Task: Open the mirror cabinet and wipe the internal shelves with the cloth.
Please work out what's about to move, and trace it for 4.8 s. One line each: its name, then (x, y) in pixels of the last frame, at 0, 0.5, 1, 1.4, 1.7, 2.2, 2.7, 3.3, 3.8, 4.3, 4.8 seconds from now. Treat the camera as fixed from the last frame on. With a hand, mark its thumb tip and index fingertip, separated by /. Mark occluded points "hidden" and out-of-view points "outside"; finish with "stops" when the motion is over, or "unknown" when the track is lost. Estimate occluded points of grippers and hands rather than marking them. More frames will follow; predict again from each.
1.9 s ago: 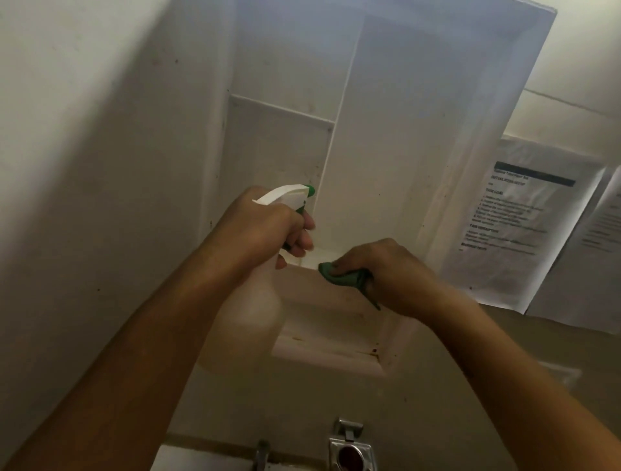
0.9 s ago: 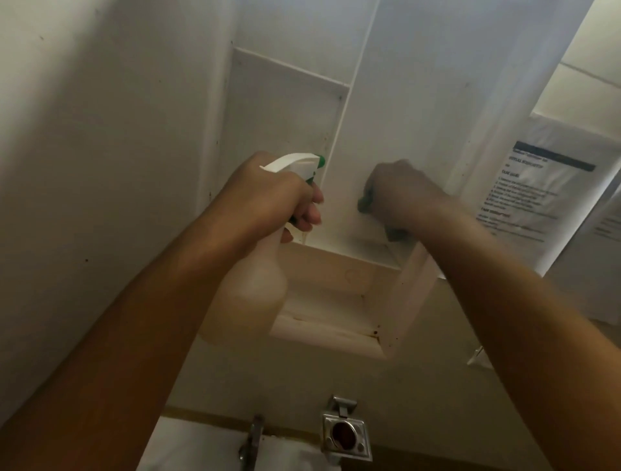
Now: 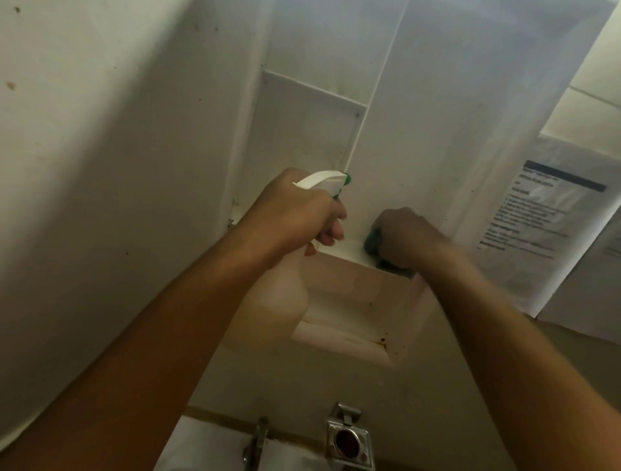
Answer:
translucent spray bottle with green nozzle: (281, 275) (274, 284) (238, 369) outside outside outside outside outside outside outside outside
green cleaning cloth: (376, 249) (362, 260) (305, 429) outside outside (270, 470) outside outside outside outside outside
left hand: (331, 217)/(339, 208) (320, 234)/(331, 223) (278, 314)/(296, 306) (243, 429)/(255, 420) (221, 469)/(235, 458) outside/(222, 467) (209, 461)/(221, 451) (210, 462)/(221, 455) (221, 460)/(231, 453) (223, 464)/(232, 459) (221, 469)/(233, 463)
right hand: (375, 248)/(376, 243) (369, 256)/(340, 255) (303, 417)/(295, 392) outside (255, 455)/(269, 459) (267, 439)/(275, 442) outside outside outside outside outside

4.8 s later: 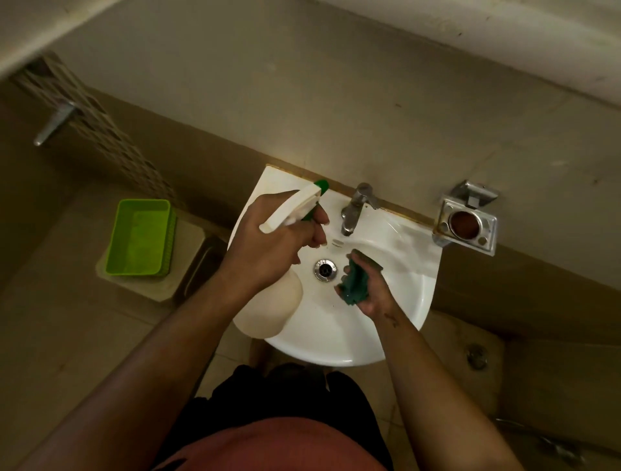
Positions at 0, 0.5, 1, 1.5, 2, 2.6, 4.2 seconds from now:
translucent spray bottle with green nozzle: (279, 264) (275, 269) (268, 272) (268, 267) (269, 268) (258, 265) hidden
green cleaning cloth: (355, 281) (346, 250) (345, 259) (358, 242) (345, 264) (366, 231) hidden
left hand: (311, 224)/(325, 221) (307, 230)/(322, 223) (302, 232)/(315, 224) (301, 226)/(316, 219) (304, 229)/(318, 222) (289, 221)/(304, 215) unknown
right hand: (349, 255)/(345, 259) (330, 243)/(338, 262) (336, 262)/(343, 270) (342, 234)/(349, 253) (345, 261)/(347, 249) (359, 215)/(366, 211) unknown

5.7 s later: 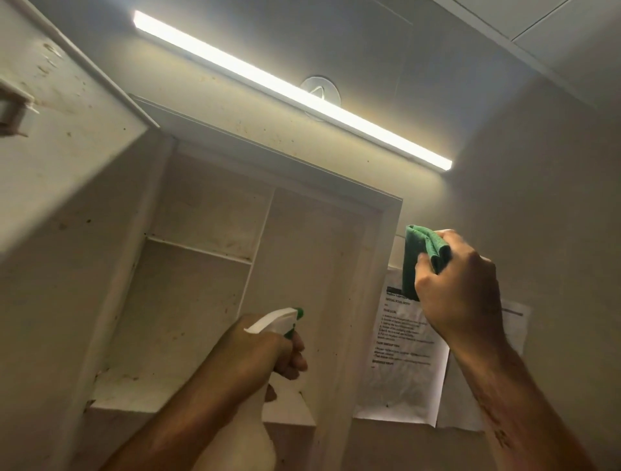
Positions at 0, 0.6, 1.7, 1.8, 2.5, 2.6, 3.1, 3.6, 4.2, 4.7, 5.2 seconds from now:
translucent spray bottle with green nozzle: (247, 408) (224, 408) (211, 428) (210, 430) (204, 438) (198, 442) (174, 434) (177, 404) (226, 326) (223, 333) (198, 427)
green cleaning cloth: (422, 257) (332, 249) (350, 259) (344, 277) (308, 364) (307, 367) (283, 393) (314, 330) (325, 293) (318, 301) (311, 314)
left hand: (289, 358)/(305, 349) (269, 339)/(288, 329) (262, 352)/(280, 344) (262, 353)/(280, 345) (256, 359)/(277, 348) (251, 360)/(271, 352) (229, 348)/(255, 341) (229, 322)/(243, 303) (297, 264)/(280, 269) (283, 261)/(281, 271) (260, 331)/(265, 347)
right hand: (421, 250)/(427, 234) (342, 245)/(340, 235) (328, 283)/(336, 275) (323, 299)/(333, 287) (278, 392)/(295, 396) (272, 398)/(291, 407) (271, 376)/(280, 387) (325, 300)/(314, 301) (338, 277)/(329, 275) (330, 286)/(321, 279) (323, 302)/(313, 291)

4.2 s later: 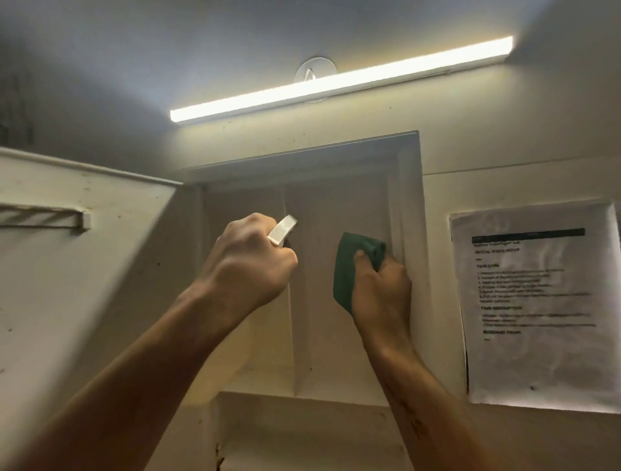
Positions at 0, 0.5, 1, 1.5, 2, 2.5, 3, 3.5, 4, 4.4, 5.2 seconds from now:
translucent spray bottle with green nozzle: (231, 316) (229, 321) (230, 397) (222, 401) (190, 353) (181, 360) (189, 370) (180, 389) (181, 399) (207, 398) (276, 371)
green cleaning cloth: (354, 267) (353, 277) (353, 291) (349, 262) (302, 215) (298, 275) (318, 328) (304, 257) (303, 354) (298, 370) (463, 236)
left hand: (285, 249)/(278, 258) (282, 249)/(273, 259) (284, 316)/(288, 329) (277, 320)/(274, 318) (239, 274)/(249, 282) (229, 283)/(239, 288) (236, 290)/(241, 294) (226, 308)/(234, 311) (229, 311)/(239, 317) (250, 316)/(252, 308) (299, 297)/(316, 293)
right hand: (364, 246)/(353, 248) (360, 258)/(352, 254) (360, 277)/(351, 268) (357, 246)/(345, 249) (303, 203)/(290, 214) (295, 284)/(296, 261) (327, 305)/(317, 309) (311, 257)/(307, 240) (312, 357)/(295, 354) (301, 367)/(286, 357) (487, 209)/(465, 215)

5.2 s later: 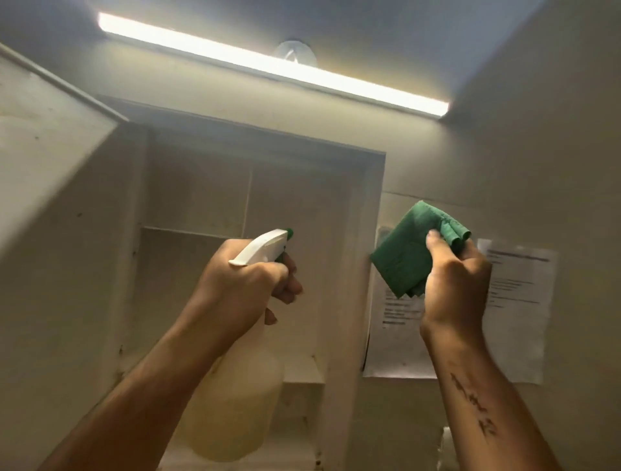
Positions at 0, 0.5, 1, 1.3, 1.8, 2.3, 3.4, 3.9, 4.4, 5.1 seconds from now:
translucent spray bottle with green nozzle: (244, 350) (287, 290) (263, 393) (256, 462) outside (234, 372) (241, 376) (235, 382) (230, 396) (221, 421)
green cleaning cloth: (415, 248) (444, 215) (412, 254) (397, 296) (392, 324) (360, 182) (346, 332) (339, 391) (335, 450) outside
left hand: (275, 278)/(293, 277) (316, 225)/(323, 220) (305, 312)/(314, 318) (299, 373)/(309, 381) (298, 466)/(300, 468) (266, 298)/(283, 293) (273, 304)/(290, 302) (267, 312)/(285, 311) (264, 323)/(279, 319) (257, 348)/(272, 346)
right hand: (435, 231)/(422, 232) (466, 195)/(450, 197) (432, 235)/(419, 233) (412, 282)/(403, 272) (409, 310)/(399, 301) (358, 186)/(355, 161) (329, 352)/(338, 321) (325, 425)/(329, 382) outside/(317, 453) outside/(305, 470)

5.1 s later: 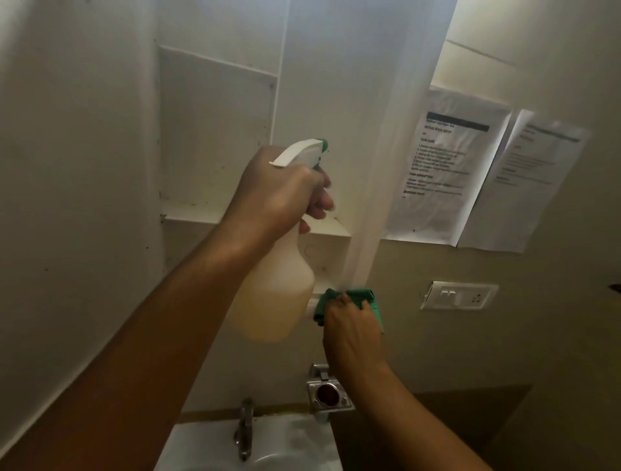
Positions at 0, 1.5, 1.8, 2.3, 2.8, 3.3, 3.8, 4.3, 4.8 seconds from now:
translucent spray bottle with green nozzle: (280, 248) (244, 294) (219, 281) (183, 410) (162, 448) (243, 429) (303, 410) (252, 389) (204, 392)
green cleaning cloth: (349, 305) (371, 277) (355, 247) (344, 273) (333, 307) (374, 319) (405, 330) (347, 308) (282, 315)
left hand: (311, 188)/(327, 186) (270, 235)/(284, 226) (244, 223)/(259, 211) (204, 337)/(217, 325) (175, 366)/(187, 358) (265, 357)/(275, 353) (331, 356)/(341, 355) (276, 333)/(289, 328) (241, 330)/(251, 324)
right hand: (332, 314)/(330, 299) (371, 266)/(362, 257) (362, 230)/(365, 218) (350, 257)/(355, 248) (338, 293)/(341, 281) (378, 305)/(386, 297) (415, 319)/(419, 307) (330, 325)/(348, 299) (261, 326)/(272, 300)

